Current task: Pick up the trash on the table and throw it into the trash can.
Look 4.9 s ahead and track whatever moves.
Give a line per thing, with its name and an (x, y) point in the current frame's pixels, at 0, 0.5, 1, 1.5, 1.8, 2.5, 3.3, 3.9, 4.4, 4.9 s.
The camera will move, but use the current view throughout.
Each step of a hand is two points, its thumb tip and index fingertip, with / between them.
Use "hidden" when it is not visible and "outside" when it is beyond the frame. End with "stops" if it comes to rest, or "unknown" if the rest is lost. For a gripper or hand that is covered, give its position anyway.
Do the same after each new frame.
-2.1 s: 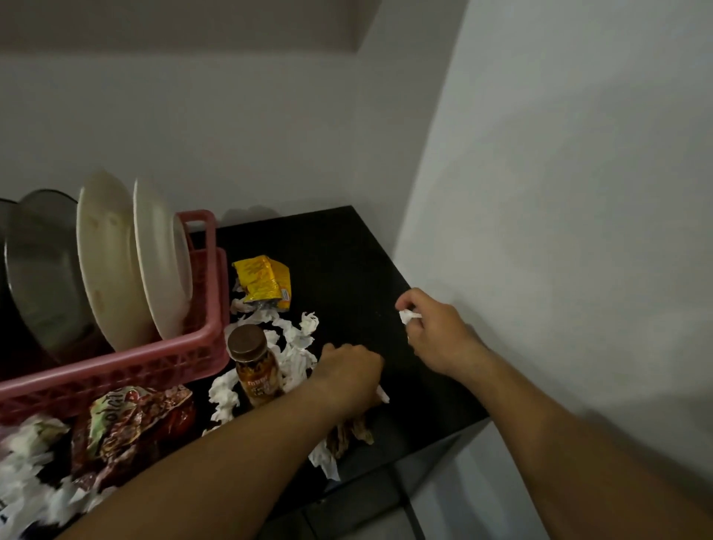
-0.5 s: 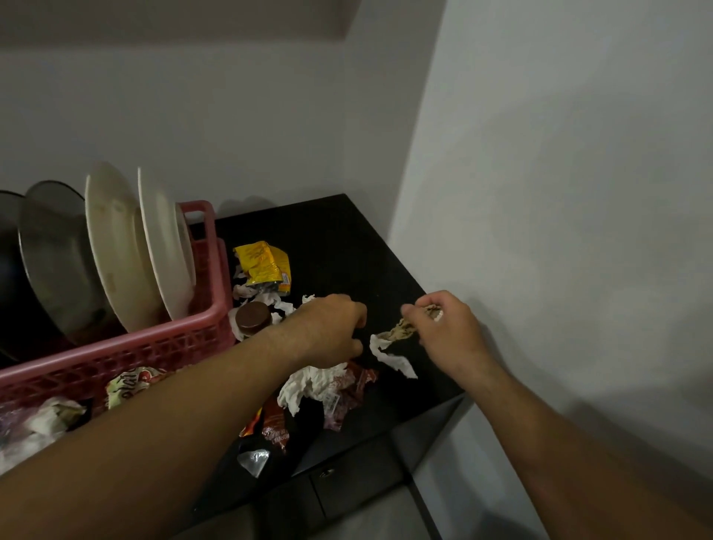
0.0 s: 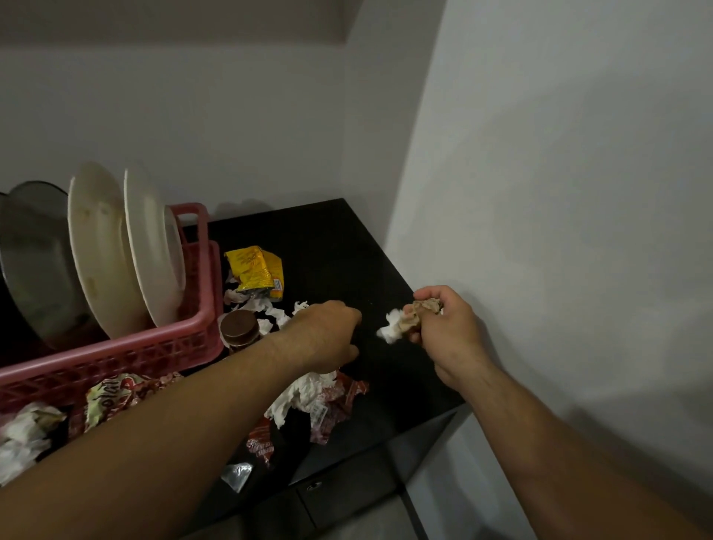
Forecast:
brown-stained tissue: (408, 318) (401, 333) (392, 322) (398, 320) (395, 324) (416, 322) (423, 329) (397, 323) (304, 384) hidden
red and clear wrapper: (338, 403) (338, 403) (340, 401) (348, 349) (354, 326) hidden hidden hidden hidden hidden
left hand: (360, 345)/(360, 315) (346, 329)/(347, 304) (339, 404)/(340, 359) (339, 333)/(352, 315) (363, 300)/(355, 287) (347, 369)/(327, 345) (326, 356)/(321, 344) (322, 304)/(334, 292) (196, 361)/(213, 357) outside
right hand: (420, 311)/(412, 297) (398, 307)/(409, 315) (386, 315)/(395, 299) (402, 305)/(401, 298) (392, 332)/(390, 330) (385, 333)/(403, 336) (391, 331)/(411, 343) (362, 324)/(379, 336) (287, 382)/(271, 386) (225, 501)/outside

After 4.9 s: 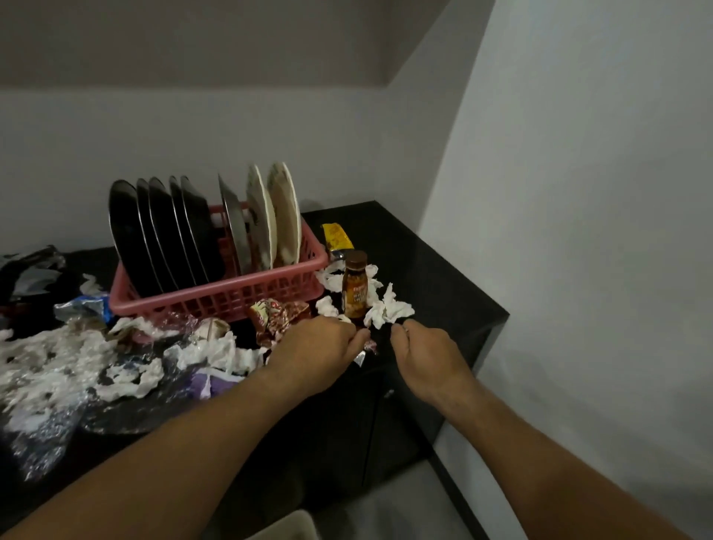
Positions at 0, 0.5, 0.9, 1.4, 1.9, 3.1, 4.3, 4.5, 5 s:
yellow wrapper: (336, 236) (336, 236) (336, 236) (336, 236) (336, 236) (336, 236) (336, 239) (349, 242) (390, 196)
left hand: (372, 329)/(343, 354) (325, 490)/(306, 510) outside outside outside (349, 282)/(340, 291) (341, 199)/(338, 199) (343, 211)/(341, 203) (329, 253)/(335, 231)
right hand: (390, 322)/(396, 351) (352, 489)/(361, 510) outside outside (315, 537)/(317, 528) (404, 306)/(405, 299) (331, 256)/(326, 236) (349, 254)/(343, 241) (382, 205)/(384, 200)

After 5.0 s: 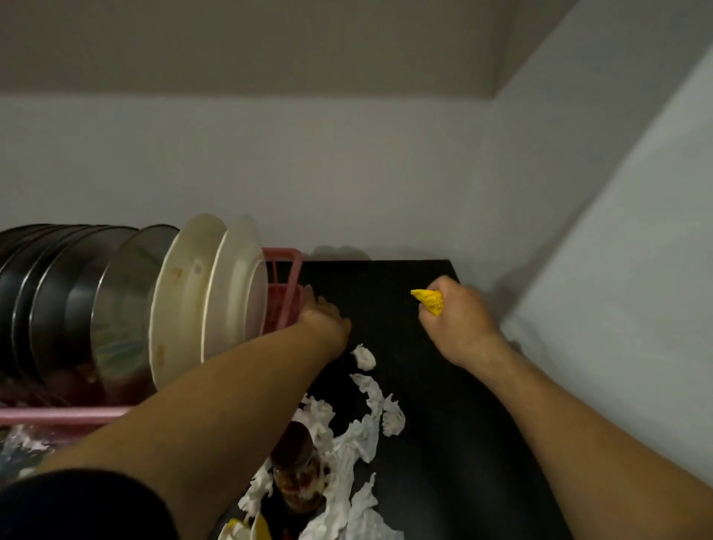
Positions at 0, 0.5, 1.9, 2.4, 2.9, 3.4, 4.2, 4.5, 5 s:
yellow wrapper: (429, 299) (440, 344) (452, 349) (447, 342) (428, 344) (426, 349) (321, 437) outside outside
left hand: (310, 365)/(344, 318) (324, 356)/(338, 332) (386, 362)/(365, 332) (358, 344)/(360, 329) (363, 337)/(365, 320) (376, 318)/(355, 328) (311, 377)/(277, 398) (201, 509)/(182, 503) outside
right hand: (417, 306)/(422, 299) (415, 348)/(429, 340) (440, 348)/(433, 337) (428, 342)/(440, 356) (428, 362)/(411, 336) (390, 348)/(430, 354) (328, 387)/(337, 433) (279, 493)/outside outside

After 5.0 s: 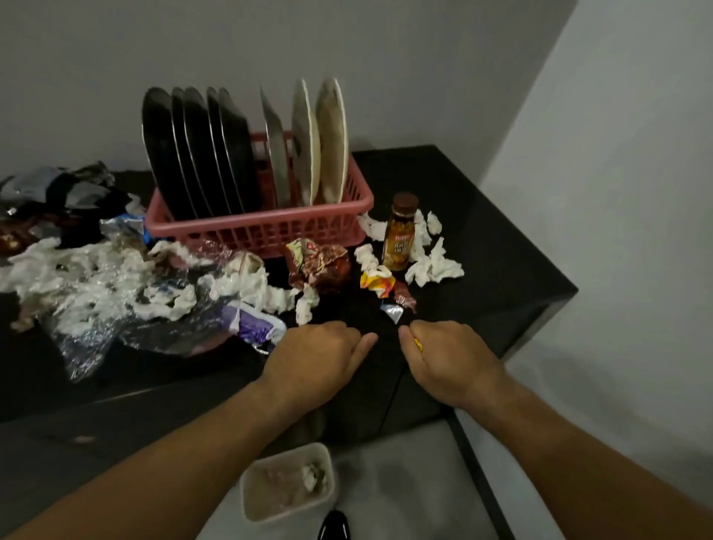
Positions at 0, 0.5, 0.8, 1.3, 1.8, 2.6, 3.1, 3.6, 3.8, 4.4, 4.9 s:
yellow wrapper: (418, 343) (337, 485) (299, 501) (295, 470) (305, 477) (305, 477) hidden hidden hidden hidden hidden
crumpled silver wrapper: hidden hidden hidden hidden (315, 483) outside hidden hidden hidden hidden hidden
small white tissue wad: (433, 223) (433, 223) (433, 223) (433, 223) (433, 223) (433, 223) (433, 223) (433, 223) (433, 223) (463, 216) (479, 203)
left hand: (377, 336)/(352, 351) (308, 453)/(296, 455) (270, 492)/(265, 490) (280, 482)/(280, 480) (309, 495)/(320, 477) (420, 312)/(408, 310) (418, 223)/(409, 227) (441, 140)/(438, 142) (441, 144)/(440, 144) (430, 211)/(430, 199) (422, 202)/(421, 204)
right hand: (395, 327)/(416, 354) (327, 477)/(345, 487) (299, 502)/(308, 485) (301, 486)/(304, 482) (320, 476)/(322, 463) (463, 318)/(462, 307) (469, 262)/(466, 252) (467, 218)/(463, 206) (448, 214)/(442, 198) (460, 215)/(465, 213) (475, 205)/(473, 202)

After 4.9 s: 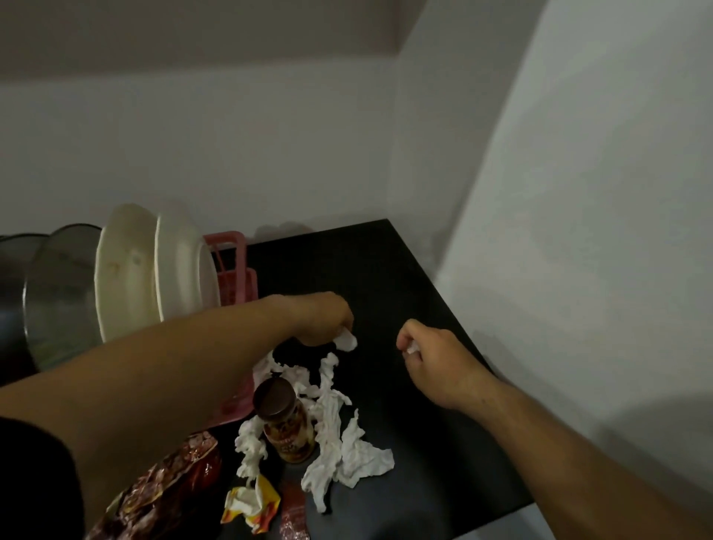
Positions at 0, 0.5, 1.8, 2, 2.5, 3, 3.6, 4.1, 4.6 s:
curved white tissue strip: (345, 340) (315, 288) hidden hidden hidden hidden hidden hidden hidden
crumpled white tissue piece: (329, 369) (329, 369) (397, 327) (401, 331) (373, 341) (329, 357) hidden hidden hidden
ragged white tissue piece: (297, 379) (297, 379) (300, 370) (304, 368) (302, 274) hidden hidden hidden hidden
left hand: (342, 334)/(347, 331) (335, 285)/(331, 293) (304, 370)/(293, 350) (311, 365)/(298, 351) (302, 279)/(302, 276) (247, 309)/(220, 353) outside outside outside
right hand: (407, 351)/(398, 355) (323, 374)/(327, 356) (382, 331)/(389, 330) (388, 335)/(391, 336) (368, 282)/(379, 320) (289, 346)/(295, 363) outside outside outside

